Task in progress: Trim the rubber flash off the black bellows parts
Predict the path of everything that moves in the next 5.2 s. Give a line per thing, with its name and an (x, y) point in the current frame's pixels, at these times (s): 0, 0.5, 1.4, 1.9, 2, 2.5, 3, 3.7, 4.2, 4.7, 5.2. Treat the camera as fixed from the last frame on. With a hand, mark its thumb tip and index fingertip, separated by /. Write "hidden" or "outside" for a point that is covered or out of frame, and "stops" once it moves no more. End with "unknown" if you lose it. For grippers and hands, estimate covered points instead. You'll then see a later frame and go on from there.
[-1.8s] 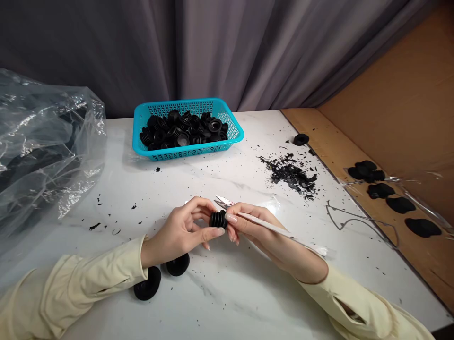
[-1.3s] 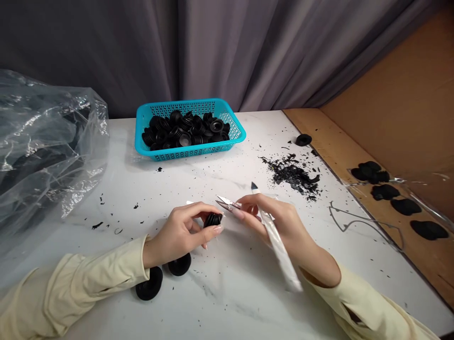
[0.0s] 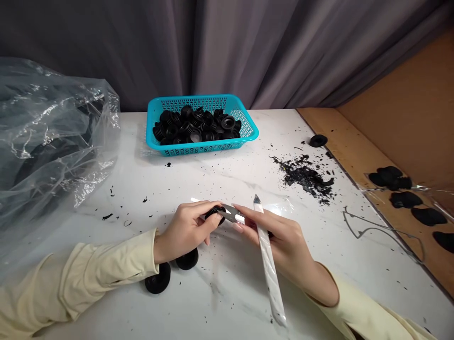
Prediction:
pink-handled thread snips: (238, 216) (238, 217) (246, 212) (245, 211) (248, 205) (244, 205) (255, 199) (247, 212) (242, 212) stops
long white-wrapped blade: (268, 260) (270, 263) (288, 264) (283, 255) (278, 247) (261, 236) (283, 241) (285, 256) (283, 260) (276, 261) (274, 262)
left hand: (221, 213)/(230, 214) (222, 215)/(231, 223) (223, 215)/(231, 211) (225, 215)/(229, 212) (227, 214)/(230, 215) (218, 194)/(226, 215) (221, 202)/(227, 205) (229, 220)/(216, 198) (230, 222)/(217, 202) (230, 222)/(221, 204) (230, 222)/(221, 204)
right hand: (239, 225)/(231, 210) (240, 225)/(230, 209) (250, 219)/(238, 207) (252, 219)/(242, 206) (251, 215)/(243, 202) (244, 212)/(242, 200) (252, 205)/(248, 200) (244, 214)/(241, 215) (243, 219)/(235, 214) stops

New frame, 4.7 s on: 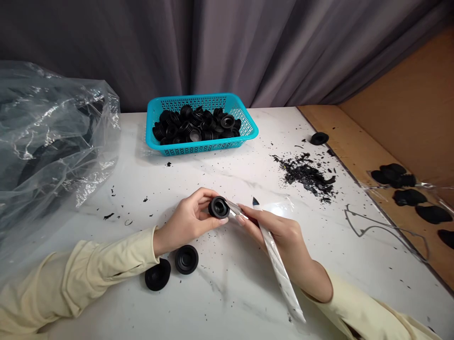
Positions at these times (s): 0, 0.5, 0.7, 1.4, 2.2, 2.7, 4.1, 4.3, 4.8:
pink-handled thread snips: (241, 213) (241, 214) (241, 214) (240, 215) (242, 215) (242, 214) (247, 208) (255, 198) (241, 203)
long white-wrapped blade: (276, 259) (273, 261) (271, 261) (269, 262) (276, 265) (274, 264) (281, 257) (279, 239) (256, 226)
left hand: (229, 220)/(221, 203) (230, 221)/(221, 203) (230, 222)/(220, 203) (231, 224)/(224, 205) (231, 223)/(224, 205) (231, 224)/(224, 205) (231, 226)/(229, 212) (228, 226)/(224, 210) (220, 220)/(215, 206)
right hand: (243, 217)/(234, 213) (244, 220)/(235, 211) (245, 221)/(235, 210) (244, 222)/(236, 209) (245, 222)/(238, 211) (246, 223)/(236, 211) (252, 215)/(243, 205) (255, 205)/(248, 195) (239, 212)/(238, 200)

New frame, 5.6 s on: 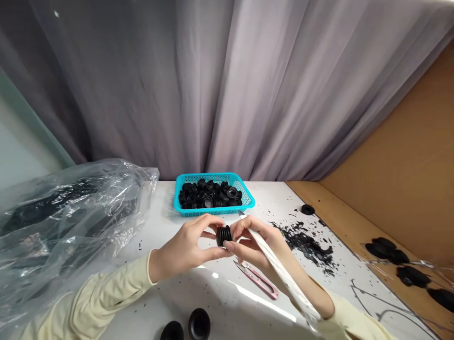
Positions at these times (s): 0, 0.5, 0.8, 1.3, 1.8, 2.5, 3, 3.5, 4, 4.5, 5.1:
black rubber bellows part: (224, 236) (233, 234) (232, 237) (231, 240) (226, 240) (228, 253) (225, 253) stops
long white-wrapped blade: (280, 272) (285, 230) (286, 226) (283, 224) (283, 232) (293, 233) (287, 240) (285, 237) (283, 237) (284, 241) (286, 251)
left hand: (230, 253)/(228, 230) (239, 247)/(237, 234) (236, 249)/(234, 240) (234, 245)/(229, 246) (229, 240)/(222, 251) (234, 255)/(230, 259) (232, 255)/(221, 260) (231, 255)/(224, 260) (230, 254)/(222, 260) stops
right hand: (225, 245)/(238, 241) (239, 227)/(260, 229) (239, 230)/(263, 231) (242, 237)/(265, 233) (238, 222)/(255, 230) (242, 232)/(244, 239) (239, 242)/(256, 260) (235, 238)/(255, 256) (235, 239)/(248, 256) (234, 241)/(246, 258) (233, 243)/(234, 252)

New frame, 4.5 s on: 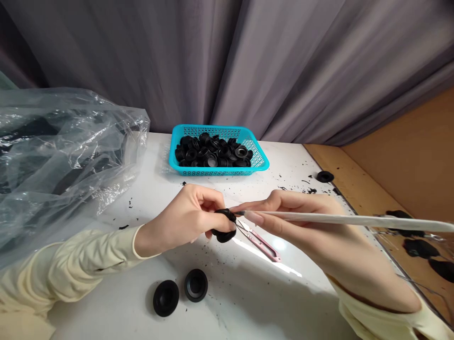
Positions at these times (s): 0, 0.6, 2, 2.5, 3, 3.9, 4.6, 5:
black rubber bellows part: (224, 225) (224, 222) (230, 218) (231, 218) (229, 217) (230, 213) (235, 209) (232, 206)
long white-wrapped blade: (342, 220) (343, 236) (357, 212) (355, 213) (357, 224) (373, 211) (395, 206) (396, 204)
left hand: (234, 225)/(223, 235) (233, 223)/(220, 231) (241, 220)/(227, 226) (241, 219)/(226, 227) (240, 217)/(227, 227) (239, 213)/(230, 228) (240, 211)/(232, 225) (236, 205)/(235, 217)
right hand: (247, 212)/(261, 234) (244, 213)/(244, 225) (255, 206)/(264, 224) (252, 206)/(262, 223) (249, 208)/(255, 224) (259, 196)/(266, 212) (269, 197)/(292, 224) (271, 199)/(293, 225)

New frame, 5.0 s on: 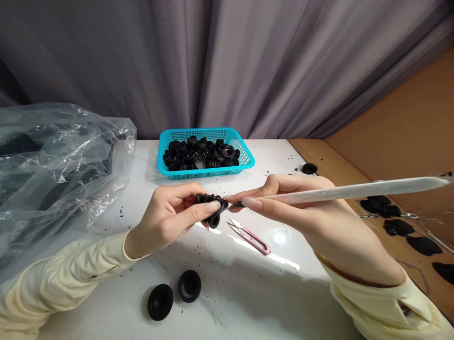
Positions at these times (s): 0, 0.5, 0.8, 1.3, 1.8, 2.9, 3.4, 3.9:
long white-wrapped blade: (339, 193) (337, 191) (336, 191) (340, 201) (340, 204) (339, 215) (334, 206) (337, 203)
left hand: (216, 206)/(216, 218) (216, 205)/(217, 218) (218, 208)/(218, 223) (220, 211)/(218, 227) (218, 209)/(218, 225) (220, 206)/(217, 224) (217, 195)/(214, 213) (214, 194)/(214, 215)
right hand: (243, 198)/(265, 219) (243, 194)/(263, 217) (242, 193)/(260, 215) (240, 199)/(255, 218) (240, 200)/(261, 225) (236, 201)/(240, 215) (240, 196)/(255, 215) (240, 196)/(250, 211)

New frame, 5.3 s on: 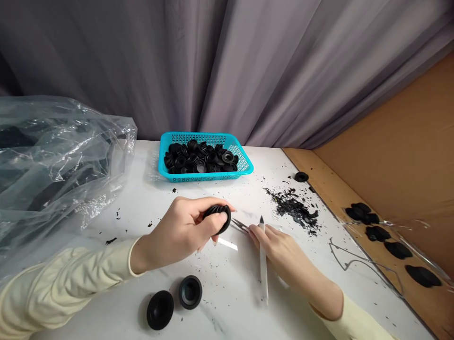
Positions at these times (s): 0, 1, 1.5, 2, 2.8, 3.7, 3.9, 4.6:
black rubber bellows part: (217, 217) (231, 244) (231, 247) (231, 247) (220, 221) (211, 227) (211, 227) (236, 216)
pink-handled thread snips: (246, 230) (252, 247) (252, 249) (254, 250) (256, 235) (226, 249) (230, 249) (249, 248)
long white-wrapped blade: (263, 260) (287, 292) (286, 296) (284, 296) (278, 279) (252, 273) (239, 268) (322, 245)
left hand: (223, 217)/(234, 221) (232, 244)/(247, 250) (231, 248)/(248, 251) (231, 246)/(248, 248) (223, 209)/(230, 232) (222, 200)/(205, 239) (220, 200)/(208, 241) (235, 230)/(240, 210)
right hand: (257, 233)/(251, 241) (258, 256)/(251, 233) (261, 256)/(251, 237) (261, 256)/(257, 236) (258, 243)/(252, 227) (229, 256)/(229, 237) (217, 244)/(216, 233) (240, 211)/(249, 228)

